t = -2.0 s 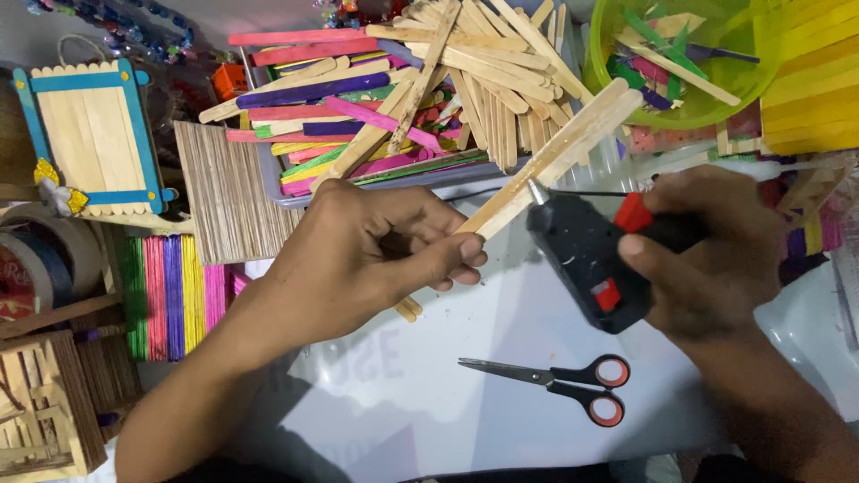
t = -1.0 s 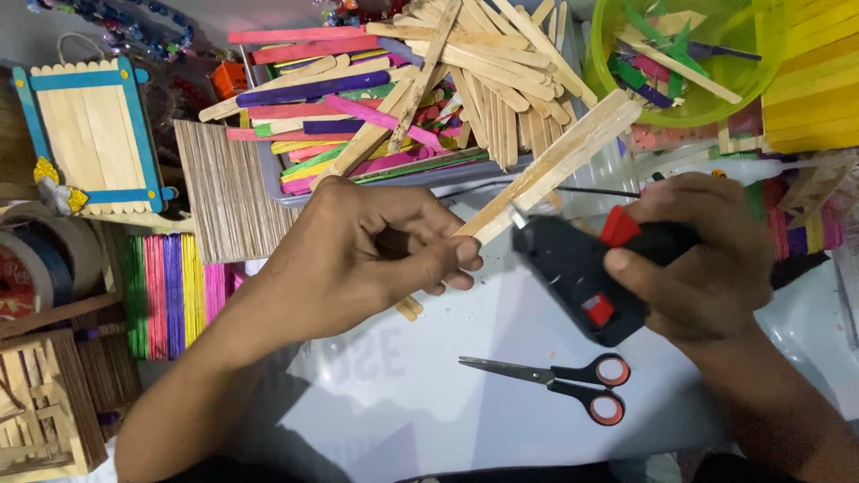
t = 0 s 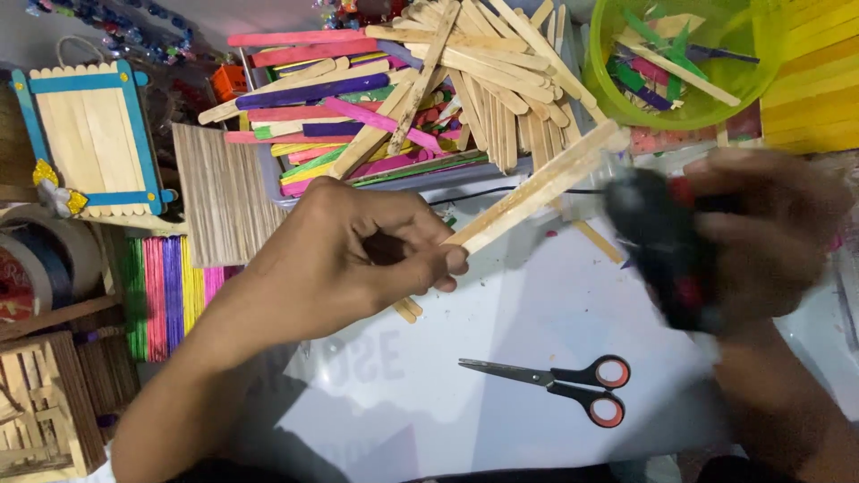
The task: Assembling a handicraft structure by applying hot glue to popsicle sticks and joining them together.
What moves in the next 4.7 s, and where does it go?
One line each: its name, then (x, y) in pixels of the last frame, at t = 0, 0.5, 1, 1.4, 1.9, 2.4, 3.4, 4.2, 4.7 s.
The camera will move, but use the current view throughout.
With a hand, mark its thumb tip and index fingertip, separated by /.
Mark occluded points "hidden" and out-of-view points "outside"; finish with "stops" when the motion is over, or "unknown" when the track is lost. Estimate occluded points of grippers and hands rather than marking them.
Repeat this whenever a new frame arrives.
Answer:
black hot glue gun: (664, 244) (661, 228) (637, 253) (632, 249) (625, 260) (655, 259) (595, 314) (590, 314) (600, 320)
pair of plain popsicle sticks: (534, 189) (507, 264) (476, 236) (483, 202) (488, 175) (527, 140) (560, 227) (568, 221) (570, 216)
left hand: (455, 262)/(461, 269) (424, 302)/(426, 306) (427, 218)/(430, 230) (418, 180)/(435, 145) (531, 260)/(529, 241) (492, 239)/(483, 243) (475, 310)/(477, 326) (466, 311)/(467, 325) (472, 306)/(471, 320)
right hand: (667, 213)/(700, 182) (589, 241)/(589, 249) (562, 274)/(557, 259) (562, 257)/(560, 256) (549, 256)/(547, 252) (584, 238)/(594, 224) (576, 248)/(585, 249) (557, 270)/(560, 250) (561, 269)/(558, 262)

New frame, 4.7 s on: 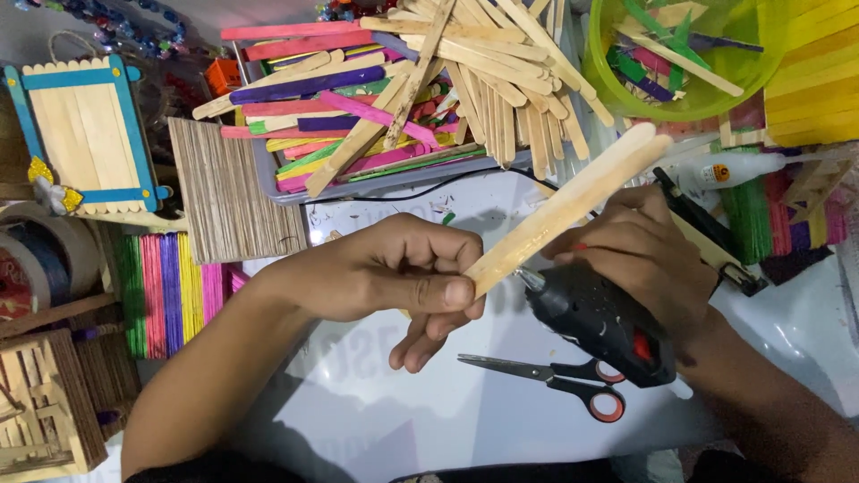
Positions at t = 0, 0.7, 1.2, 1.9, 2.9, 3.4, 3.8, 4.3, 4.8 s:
black hot glue gun: (599, 317) (622, 271) (593, 253) (604, 239) (583, 247) (584, 249) (595, 246) (587, 257) (528, 284)
pair of plain popsicle sticks: (566, 211) (557, 196) (512, 188) (520, 182) (515, 176) (511, 177) (511, 176) (520, 180) (527, 180)
left hand: (467, 303)/(466, 316) (472, 283)/(450, 298) (456, 260)/(420, 277) (448, 246)/(426, 261) (440, 254)/(419, 269) (434, 254)/(419, 263) (428, 241)/(426, 240) (438, 246)/(441, 244) (448, 265)/(449, 250)
right hand: (560, 265)/(556, 258) (596, 254)/(598, 233) (605, 210)/(604, 218) (601, 198)/(609, 210) (578, 253)/(592, 220) (588, 246)/(600, 221) (589, 243)/(607, 215) (577, 257)/(607, 220) (547, 271)/(551, 238)

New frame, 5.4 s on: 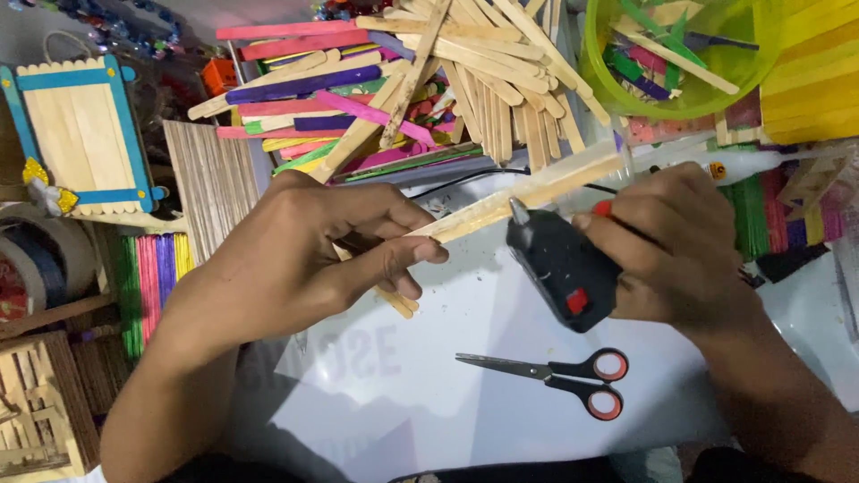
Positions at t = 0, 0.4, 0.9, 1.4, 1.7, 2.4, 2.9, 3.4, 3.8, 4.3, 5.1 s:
black hot glue gun: (564, 266) (597, 245) (531, 268) (541, 263) (540, 265) (550, 270) (691, 207) (714, 197) (655, 230) (608, 260) (701, 211)
pair of plain popsicle sticks: (518, 196) (497, 192) (502, 179) (508, 177) (507, 175) (502, 193) (492, 189) (533, 229) (515, 259) (488, 267) (527, 230)
left hand: (430, 257)/(430, 260) (419, 258)/(409, 266) (438, 272)/(434, 261) (439, 274)/(434, 261) (441, 278)/(442, 259) (419, 271)/(424, 261) (415, 253)/(406, 251) (463, 298)/(509, 232) (465, 299)/(505, 223) (505, 246)/(512, 241) (479, 300)/(502, 167)
right hand: (567, 246)/(599, 226) (577, 253)/(609, 221) (536, 261)/(551, 227) (553, 259)/(556, 220) (553, 261)/(557, 221) (566, 252)/(584, 220) (631, 210)/(682, 175) (609, 210)/(620, 225) (572, 224)/(582, 204) (545, 244)/(561, 207) (602, 214)/(610, 179)

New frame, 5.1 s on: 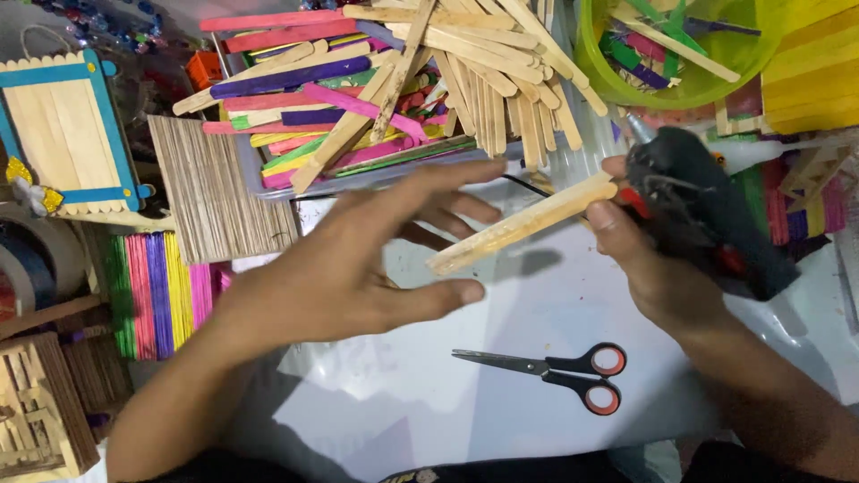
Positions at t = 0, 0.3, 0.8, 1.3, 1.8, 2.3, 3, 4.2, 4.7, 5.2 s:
black hot glue gun: (701, 204) (698, 207) (689, 187) (563, 249) (575, 242) (645, 212) (709, 194) (779, 125) (746, 144) (681, 176)
pair of plain popsicle sticks: (523, 224) (525, 219) (493, 186) (479, 174) (482, 171) (482, 179) (516, 236) (569, 182) (548, 196) (530, 294)
left hand: (472, 298)/(494, 161) (501, 263)/(526, 190) (474, 220)/(482, 163) (462, 212)/(468, 151) (460, 207)/(465, 149) (467, 215)/(470, 163) (485, 272)/(502, 187) (424, 239)/(467, 277) (496, 348)/(472, 337) (273, 330)/(294, 341)
right hand: (600, 208)/(608, 172) (594, 208)/(603, 172) (606, 207)/(609, 188) (557, 246)/(557, 210) (559, 245)/(578, 207) (635, 188)/(617, 211) (604, 205)/(606, 225) (660, 158)/(662, 181) (633, 173)/(634, 186) (597, 231)/(593, 209)

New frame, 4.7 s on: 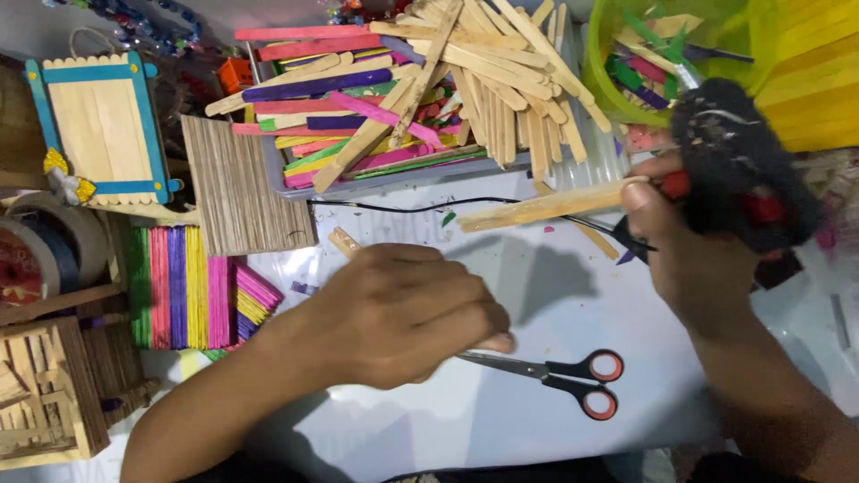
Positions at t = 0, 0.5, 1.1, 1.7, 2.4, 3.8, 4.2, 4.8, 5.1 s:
black hot glue gun: (738, 161) (677, 188) (563, 235) (552, 243) (545, 246) (620, 209) (606, 205) (586, 269) (564, 274)
pair of plain popsicle sticks: (553, 204) (533, 296) (473, 319) (467, 323) (464, 328) (512, 266) (499, 264) (471, 218) (473, 221)
blue-bordered popsicle stick frame: (101, 129) (101, 129) (101, 129) (78, 128) (80, 115) stops
black power plug: hidden hidden hidden (170, 192) (183, 199) (200, 255) stops
left hand: (504, 335)/(481, 327) (295, 315)/(313, 327) (177, 217)/(154, 182) (178, 223)/(141, 186) (166, 212)/(169, 187) (504, 319)/(514, 259) (477, 284)/(493, 272) (461, 279)/(478, 275) (463, 284)/(474, 280)
right hand: (633, 185)/(634, 197) (598, 237)/(595, 216) (517, 269)/(511, 265) (512, 277)/(504, 272) (507, 280)/(499, 275) (559, 241)/(551, 231) (549, 234)/(545, 218) (556, 298)/(567, 247) (547, 280)/(551, 265)

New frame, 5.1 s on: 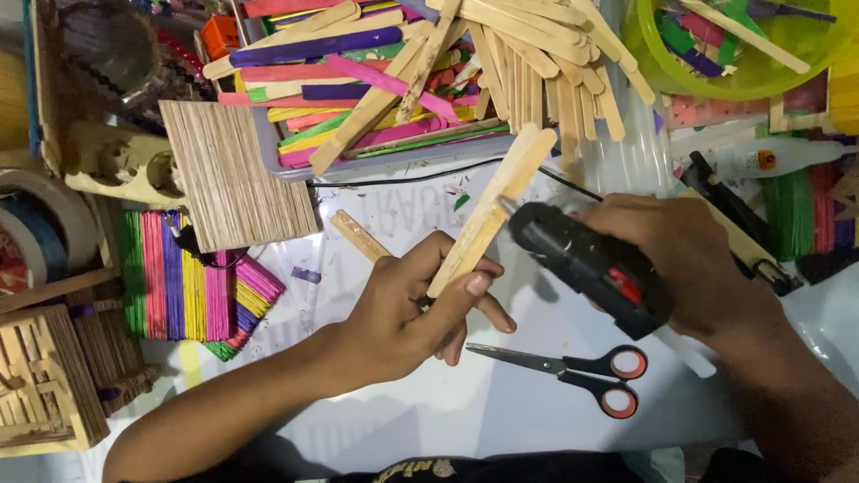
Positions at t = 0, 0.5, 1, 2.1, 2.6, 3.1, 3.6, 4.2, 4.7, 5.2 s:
black hot glue gun: (588, 266) (580, 289) (584, 300) (589, 294) (583, 306) (599, 296) (804, 250) (709, 207) (739, 173) (677, 194)
pair of plain popsicle sticks: (493, 211) (500, 221) (509, 230) (516, 226) (539, 221) (540, 220) (556, 242) (546, 258) (544, 245) (518, 273)
left hand: (479, 283)/(491, 277) (479, 290)/(486, 289) (476, 295)/(484, 295) (466, 282)/(502, 265) (465, 286)/(504, 256) (459, 279)/(503, 256) (474, 288)/(518, 269) (498, 293)/(512, 250) (487, 275)/(504, 245) (503, 295)/(509, 258)
right hand: (569, 272)/(573, 255) (579, 275)/(571, 239) (581, 260)/(580, 242) (581, 251)/(584, 228) (576, 258)/(576, 238) (580, 247)/(595, 232) (706, 230)/(748, 218) (615, 217)/(608, 235) (615, 223)/(632, 197) (585, 237)/(581, 227)

